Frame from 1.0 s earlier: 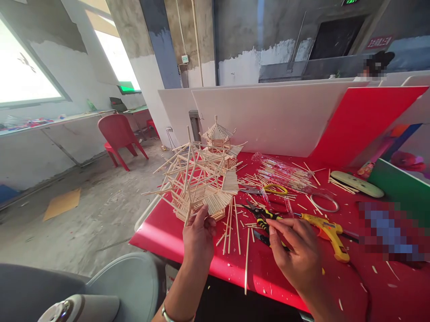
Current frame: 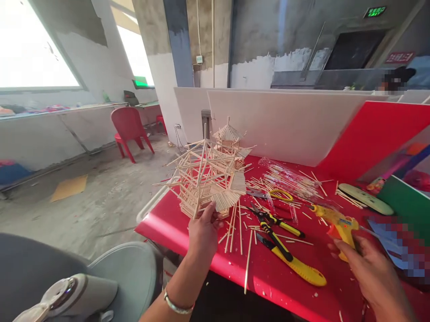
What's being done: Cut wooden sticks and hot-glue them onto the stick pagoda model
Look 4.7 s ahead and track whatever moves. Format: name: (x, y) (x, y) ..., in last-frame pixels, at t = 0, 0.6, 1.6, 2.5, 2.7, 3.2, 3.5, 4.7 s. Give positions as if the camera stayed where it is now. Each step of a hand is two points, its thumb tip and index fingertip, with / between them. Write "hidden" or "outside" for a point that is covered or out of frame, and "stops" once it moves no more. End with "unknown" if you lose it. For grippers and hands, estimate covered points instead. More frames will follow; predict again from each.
yellow hot glue gun: (341, 226) (243, 192) (228, 195) (237, 205) (238, 205) (274, 207) (280, 211) (289, 220)
short wooden stick: hidden (205, 208) (210, 217) (211, 218) (212, 216) (204, 210) (205, 208) (208, 205)
left hand: (218, 202)/(211, 206) (217, 209)/(212, 211) (212, 218)/(208, 217) (212, 219)/(210, 219) (212, 217)/(210, 219) (215, 208)/(211, 210) (217, 204)/(212, 212) (217, 201)/(212, 211)
right hand: (336, 237)/(339, 236) (239, 204)/(251, 194) (239, 203)/(239, 193) (248, 212)/(249, 205) (248, 213)/(248, 206) (266, 215)/(283, 212) (271, 220)/(287, 217) (281, 232)/(294, 230)

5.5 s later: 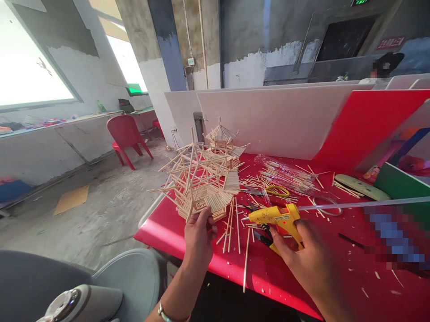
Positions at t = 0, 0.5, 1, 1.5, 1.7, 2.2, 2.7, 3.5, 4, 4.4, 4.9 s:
yellow hot glue gun: (281, 217) (281, 218) (281, 218) (282, 218) (286, 217) (334, 236) (328, 234) stops
left hand: (213, 206)/(207, 214) (213, 206)/(208, 214) (208, 203)/(207, 214) (209, 201)/(207, 212) (204, 200)/(209, 213) (241, 234)/(238, 248) (248, 228)/(244, 235) (234, 236)/(237, 242) (240, 233)/(238, 240) (238, 230)/(238, 235) (243, 246)/(246, 253)
right hand: (275, 229)/(286, 227) (275, 229)/(285, 226) (275, 230)/(284, 225) (276, 230)/(286, 227) (278, 228)/(290, 226) (334, 247)/(336, 247) (290, 236)/(285, 229) (260, 247)/(252, 242) (258, 249)/(252, 245) (257, 249)/(252, 247) (254, 287)/(243, 275)

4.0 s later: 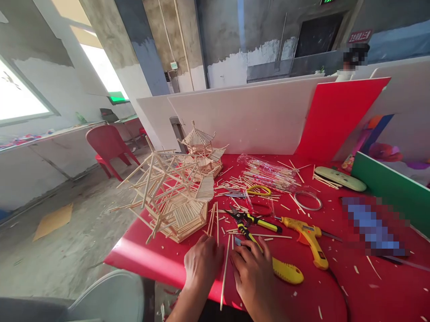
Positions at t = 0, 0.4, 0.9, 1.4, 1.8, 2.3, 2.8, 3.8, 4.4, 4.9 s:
scissors with red and yellow handles: (248, 195) (248, 195) (248, 195) (248, 195) (248, 195) (246, 194) (274, 185) (246, 257) (248, 270) (255, 288)
long wooden stick: (225, 272) (225, 272) (225, 266) (224, 248) (225, 247) (214, 237) (215, 231) (203, 262) (206, 266) (212, 272)
left hand: (218, 245)/(217, 253) (217, 241)/(218, 247) (221, 259)/(225, 267) (220, 256)/(227, 248) (227, 249)/(231, 258) (217, 240)/(218, 233) (215, 235)/(219, 228) (208, 270)/(213, 258) (208, 276)/(213, 265) (213, 279)/(216, 275)
right hand: (238, 261)/(230, 257) (234, 261)/(229, 260) (234, 305)/(223, 292) (244, 261)/(245, 256) (261, 249)/(267, 240) (248, 197)/(249, 190) (266, 195)/(277, 193) (245, 267)/(261, 260) (243, 286)/(260, 280) (247, 307)/(264, 305)

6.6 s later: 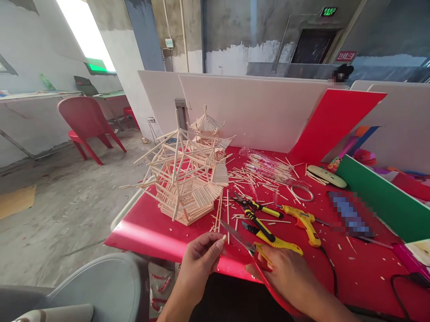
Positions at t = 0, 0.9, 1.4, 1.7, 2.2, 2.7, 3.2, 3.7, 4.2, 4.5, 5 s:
scissors with red and yellow handles: (255, 253) (245, 248) stops
black and yellow cutting pliers: (251, 208) (251, 208) (251, 208) (251, 208) (251, 208) (251, 208) (251, 208) (251, 208) (251, 208) (251, 208) (287, 222)
long wooden stick: (223, 239) (206, 234) (204, 228) (205, 227) (206, 225) (205, 226) (205, 226) (205, 227) (226, 242) (238, 237) (241, 222)
left hand: (226, 240)/(225, 242) (200, 215)/(200, 216) (199, 210)/(198, 213) (198, 210)/(199, 214) (200, 212)/(200, 214) (200, 212)/(201, 214) (200, 212)/(200, 217) (200, 212)/(200, 217) (225, 228)/(225, 231) (241, 223)/(239, 225) (245, 216)/(243, 220)
right hand: (249, 266)/(264, 269) (206, 253)/(220, 280) (206, 243)/(213, 267) (207, 240)/(211, 266) (207, 237)/(210, 264) (208, 237)/(211, 264) (207, 236)/(209, 263) (207, 237)/(211, 262) (247, 231)/(244, 233) (254, 222)/(262, 201) (299, 258)/(270, 232)

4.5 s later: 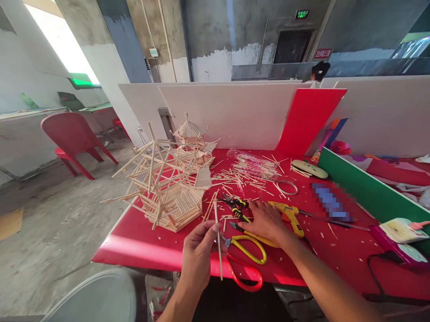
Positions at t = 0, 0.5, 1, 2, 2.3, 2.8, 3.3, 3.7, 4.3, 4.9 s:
black and yellow cutting pliers: (237, 206) (265, 219) (246, 239) (249, 245) (247, 243) (245, 243) (245, 250) stops
long wooden stick: (218, 239) (220, 224) (223, 225) (229, 235) (227, 233) (223, 233) (219, 235) (219, 241) (217, 240) (215, 234)
left hand: (219, 225)/(220, 227) (223, 218)/(224, 222) (227, 226)/(227, 236) (231, 238)/(230, 255) (229, 237)/(230, 251) (227, 234)/(225, 250) (223, 236)/(217, 257) (218, 242)/(215, 262) (219, 243)/(219, 257) (218, 235)/(213, 256)
right hand: (241, 222)/(248, 201) (276, 252)/(252, 231) (268, 265)/(247, 223) (270, 271)/(250, 228) (267, 270)/(249, 226) (266, 275)/(246, 230) (266, 286)/(239, 237) (260, 277)/(243, 232) (259, 274)/(241, 231) (264, 281)/(240, 237)

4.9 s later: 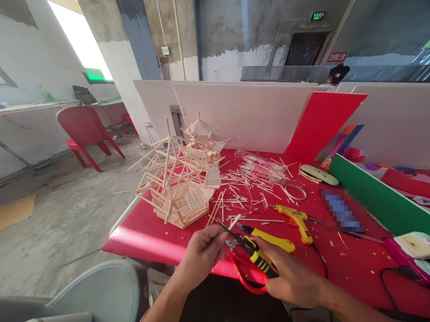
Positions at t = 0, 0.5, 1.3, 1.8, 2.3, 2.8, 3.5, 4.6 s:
black and yellow cutting pliers: (253, 250) (258, 258) (268, 239) (266, 251) (281, 255) (253, 210) (244, 202) (244, 202)
long wooden stick: (226, 232) (230, 233) (222, 222) (232, 284) (231, 314) (236, 315) (178, 220) (178, 208)
left hand: (229, 233)/(223, 253) (231, 235)/(226, 258) (235, 211)/(233, 216) (238, 215)/(240, 224) (216, 256)/(218, 272) outside (196, 221)/(196, 224) (190, 204)/(192, 215)
right hand: (272, 283)/(247, 238) (282, 308)/(246, 252) (285, 274)/(260, 253) (296, 300)/(263, 280) (310, 302)/(268, 264) (248, 219)/(257, 202) (222, 213)/(221, 203) (226, 230)/(223, 231)

